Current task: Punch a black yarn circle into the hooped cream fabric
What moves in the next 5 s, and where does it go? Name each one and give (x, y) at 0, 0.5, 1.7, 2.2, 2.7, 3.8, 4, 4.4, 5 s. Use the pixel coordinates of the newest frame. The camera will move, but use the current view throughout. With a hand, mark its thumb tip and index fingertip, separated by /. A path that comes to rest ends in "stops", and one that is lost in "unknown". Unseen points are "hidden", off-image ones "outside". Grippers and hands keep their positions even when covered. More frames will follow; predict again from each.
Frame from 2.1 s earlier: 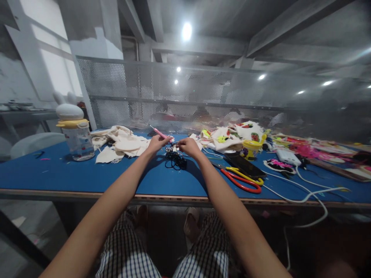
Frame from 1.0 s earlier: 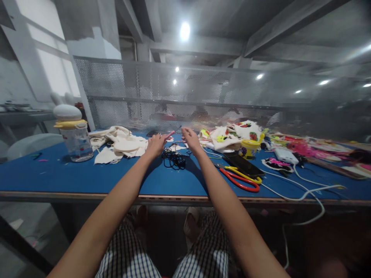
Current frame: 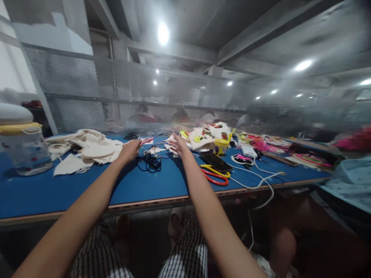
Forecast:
black yarn bundle: (150, 162) (150, 162) (147, 162) (147, 162) (147, 162) (147, 161) (147, 162) (143, 161) (136, 161)
right hand: (173, 135)/(171, 137) (162, 142)/(164, 141) unknown

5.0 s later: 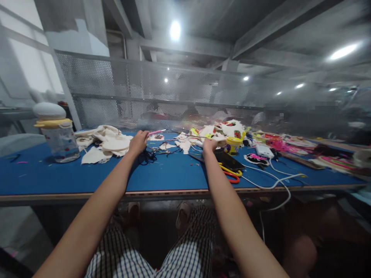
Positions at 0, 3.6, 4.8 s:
pink punch needle: (154, 133) (186, 143) (171, 146)
black yarn bundle: (148, 155) hidden (136, 152)
right hand: (207, 140)/(205, 140) (192, 136)/(189, 138) (168, 146)/(168, 148)

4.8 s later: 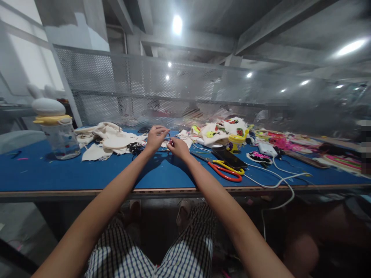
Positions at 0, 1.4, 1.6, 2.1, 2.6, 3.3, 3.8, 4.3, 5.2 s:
left hand: (168, 131)/(170, 131) (172, 134)/(168, 131) (172, 136)/(168, 134) (173, 137)/(170, 135) (173, 138)/(171, 136) (172, 137)/(171, 136) (172, 136)/(170, 136) (169, 134)/(168, 132) (168, 137)/(168, 124)
right hand: (169, 144)/(169, 146) (171, 143)/(171, 145) (171, 143)/(171, 145) (172, 141)/(170, 144) (172, 141)/(170, 142) (172, 141)/(170, 141) (172, 141)/(170, 140) (174, 140)/(174, 140) (169, 138)/(167, 138)

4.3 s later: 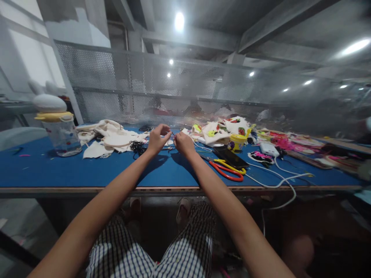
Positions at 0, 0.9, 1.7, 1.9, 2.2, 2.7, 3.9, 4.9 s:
pink punch needle: (175, 141) (172, 144) (173, 144) (173, 144) (173, 144) (173, 145) (175, 147) (173, 149)
left hand: (171, 133)/(170, 130) (170, 136)/(169, 122) (170, 135)/(168, 124) (170, 135)/(168, 124) (171, 136)/(169, 124) (172, 137)/(171, 130) stops

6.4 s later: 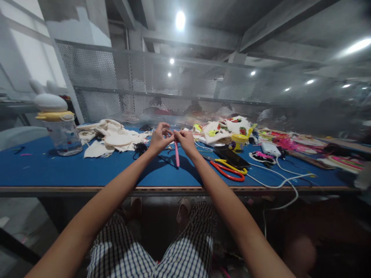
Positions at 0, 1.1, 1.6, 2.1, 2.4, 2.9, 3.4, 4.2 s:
pink punch needle: (177, 154) (175, 158) (175, 158) (175, 158) (175, 159) (173, 151) (172, 149) (171, 149)
right hand: (172, 129)/(175, 138) (176, 136)/(177, 135) (174, 135)/(178, 135) (174, 134)/(173, 136) (167, 150)/(167, 151) (168, 144)/(170, 145) (167, 142)/(172, 144) (166, 143)/(168, 145)

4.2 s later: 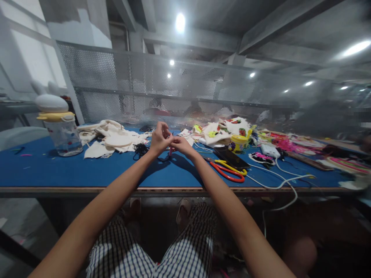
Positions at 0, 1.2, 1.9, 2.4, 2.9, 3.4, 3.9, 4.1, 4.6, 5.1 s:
pink punch needle: (171, 150) (175, 142) (176, 147) (176, 148) (177, 148) (177, 148) (177, 148) (177, 148) (178, 149) (171, 150)
left hand: (172, 136)/(167, 129) (171, 137)/(168, 129) (172, 135)/(165, 126) (172, 135)/(165, 125) (174, 135)/(165, 125) (174, 135)/(165, 125) (174, 135)/(166, 126) (174, 135)/(167, 126) (179, 142)/(175, 133) (180, 142)/(177, 144)
right hand: (166, 144)/(169, 146) (173, 143)/(173, 146) (172, 137)/(170, 136) (172, 136)/(172, 137) (173, 136)/(172, 138) (175, 134)/(173, 136) (173, 135)/(173, 138) (174, 135)/(173, 138) (178, 131)/(176, 133) (182, 128)/(181, 132)

